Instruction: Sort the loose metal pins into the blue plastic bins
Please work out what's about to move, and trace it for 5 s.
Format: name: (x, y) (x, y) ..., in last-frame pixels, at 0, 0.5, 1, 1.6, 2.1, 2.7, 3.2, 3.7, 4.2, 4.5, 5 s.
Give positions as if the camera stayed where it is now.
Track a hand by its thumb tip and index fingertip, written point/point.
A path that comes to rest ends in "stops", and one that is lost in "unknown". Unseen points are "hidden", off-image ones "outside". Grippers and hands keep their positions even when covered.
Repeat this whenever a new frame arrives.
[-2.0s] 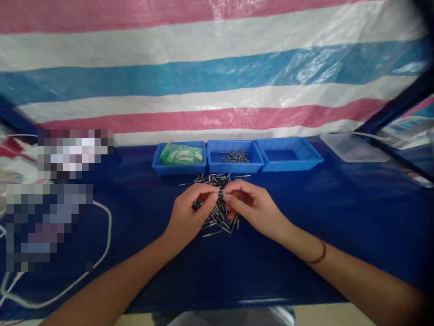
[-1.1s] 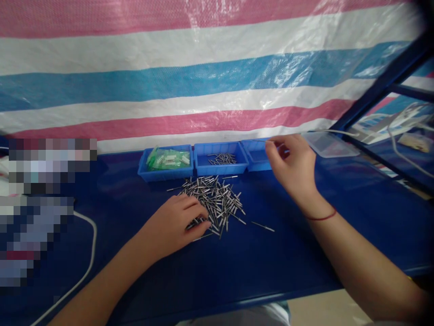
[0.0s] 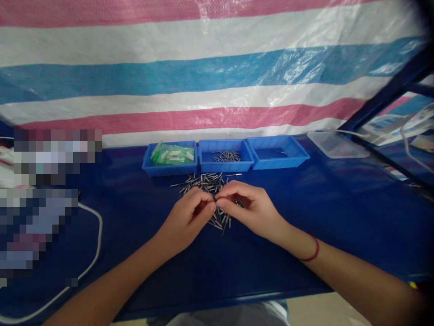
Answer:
thin metal pin: (215, 200) (214, 198) (239, 160) hidden hidden hidden hidden hidden hidden hidden hidden
thin metal pin: (267, 224) (267, 224) (267, 224) (269, 226) (220, 187) (217, 192) (217, 192) (218, 190) (225, 185) (273, 142) hidden
left hand: (214, 205)/(212, 213) (211, 203)/(207, 204) (212, 203)/(207, 183) (264, 225)/(261, 224) (215, 189)/(217, 189) (214, 195)/(215, 193) (213, 195)/(216, 194) (210, 193)/(212, 191) (210, 192)/(213, 181) (214, 202)/(220, 197) (224, 210)/(225, 209)
right hand: (219, 203)/(218, 203) (221, 202)/(215, 201) (244, 165)/(238, 168) (268, 146)/(262, 155) (224, 187)/(223, 196) (219, 202)/(217, 206) (219, 203)/(218, 206) (224, 196)/(224, 195) (227, 187)/(231, 198) (275, 141)/(268, 146) (236, 171)/(234, 173)

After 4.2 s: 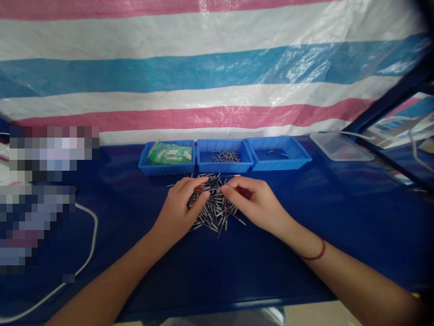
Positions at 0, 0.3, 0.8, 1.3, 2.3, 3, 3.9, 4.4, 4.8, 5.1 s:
thin metal pin: (221, 187) (273, 143) hidden hidden hidden hidden hidden hidden hidden hidden
thin metal pin: hidden hidden hidden (214, 193) (218, 184) hidden hidden hidden hidden hidden
left hand: (206, 194)/(210, 182) (210, 203)/(217, 199) (220, 212)/(222, 211) (214, 200)/(216, 199) (211, 199)/(210, 191) (230, 231)/(221, 223) (214, 204)/(213, 206) (208, 194)/(211, 200) (213, 199)/(217, 196) (211, 198)/(212, 195)
right hand: (223, 189)/(228, 200) (275, 142)/(268, 148) (234, 173)/(232, 175) (218, 197)/(215, 196) (223, 186)/(219, 189) (251, 159)/(246, 162) (229, 179)/(224, 183) (217, 195)/(215, 193) (219, 195)/(217, 193) (220, 195)/(216, 192)

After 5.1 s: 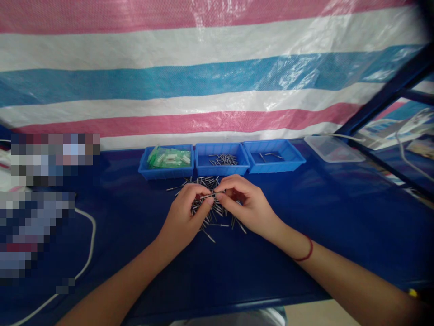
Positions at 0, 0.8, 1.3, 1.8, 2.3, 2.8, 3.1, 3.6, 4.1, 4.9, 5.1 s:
thin metal pin: (219, 225) (219, 225) (211, 202) (211, 197) (211, 195) (222, 191) (271, 147) hidden hidden hidden hidden
thin metal pin: hidden hidden hidden hidden hidden hidden hidden (211, 225) (210, 203) stops
left hand: (210, 200)/(210, 198) (220, 227)/(219, 225) (209, 205)/(209, 208) (208, 200)/(208, 198) (206, 198)/(208, 194) (209, 202)/(211, 199) (199, 211)/(209, 211) (211, 224)/(211, 225) (209, 207)/(212, 205) (207, 199)/(209, 197) (208, 201)/(210, 200)
right hand: (219, 197)/(215, 195) (259, 157)/(253, 157) (214, 204)/(225, 217) (213, 203)/(211, 205) (214, 200)/(213, 200) (223, 189)/(227, 204) (272, 148)/(266, 152) (235, 176)/(231, 179) (212, 206)/(214, 215) (211, 207)/(210, 213) (210, 210)/(208, 212)

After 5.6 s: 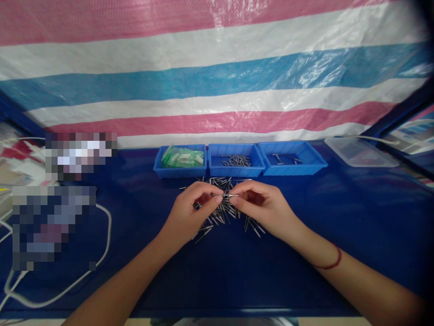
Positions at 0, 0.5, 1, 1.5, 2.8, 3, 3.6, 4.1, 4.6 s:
thin metal pin: (228, 196) (259, 165) (274, 157) hidden hidden hidden hidden hidden hidden
thin metal pin: hidden hidden hidden (219, 217) (224, 204) (224, 204) (224, 200) (261, 160) hidden
left hand: (219, 199)/(222, 196) (228, 218)/(220, 212) (211, 239)/(204, 228) (217, 221)/(214, 221) (222, 202)/(219, 203) (222, 203)/(219, 204) (219, 202)/(219, 200) (223, 211)/(223, 209) (217, 223)/(217, 223)
right hand: (232, 201)/(231, 198) (268, 165)/(266, 175) (285, 153)/(281, 159) (234, 202)/(235, 210) (226, 209)/(225, 213) (227, 210)/(225, 214) (228, 206)/(228, 206) (274, 158)/(266, 170) (268, 162)/(262, 167)

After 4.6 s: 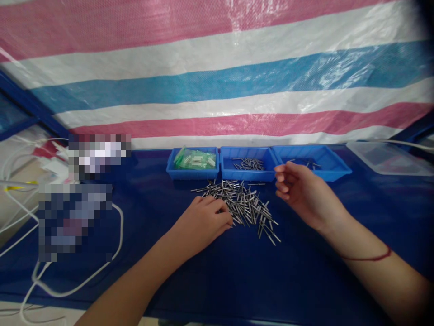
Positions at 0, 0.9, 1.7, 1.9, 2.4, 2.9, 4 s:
thin metal pin: hidden hidden (240, 210) (239, 203) (242, 206) (243, 208) (270, 165)
left hand: (230, 226)/(229, 226) (232, 222)/(235, 222) (236, 212)/(238, 212) (232, 207)/(234, 207) (243, 216)/(241, 219) (244, 216)/(246, 211) (239, 212)/(236, 197)
right hand: (285, 165)/(279, 171) (250, 196)/(246, 207) (243, 215)/(237, 220) (247, 207)/(240, 203) (244, 211)/(243, 213) (248, 210)/(242, 208) (272, 173)/(267, 175)

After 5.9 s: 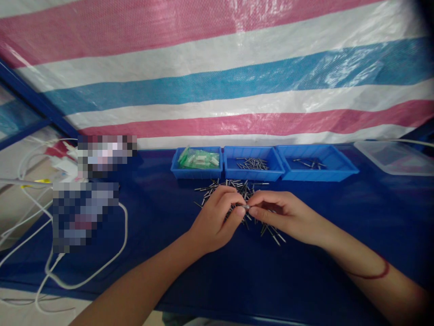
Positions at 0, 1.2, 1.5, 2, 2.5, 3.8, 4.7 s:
thin metal pin: (247, 207) (245, 203) (240, 201) (293, 157) hidden hidden hidden
thin metal pin: hidden hidden hidden hidden hidden (243, 201) (281, 160)
left hand: (242, 211)/(246, 208) (246, 210)/(246, 219) (241, 207)/(241, 204) (232, 202)/(234, 186) (245, 222)/(252, 218) (243, 207)/(244, 205) (240, 207)/(240, 196)
right hand: (251, 213)/(248, 217) (248, 205)/(245, 206) (248, 204)/(242, 201) (292, 163)/(285, 164) (280, 170)/(275, 170) (248, 204)/(245, 204) (282, 169)/(274, 170)

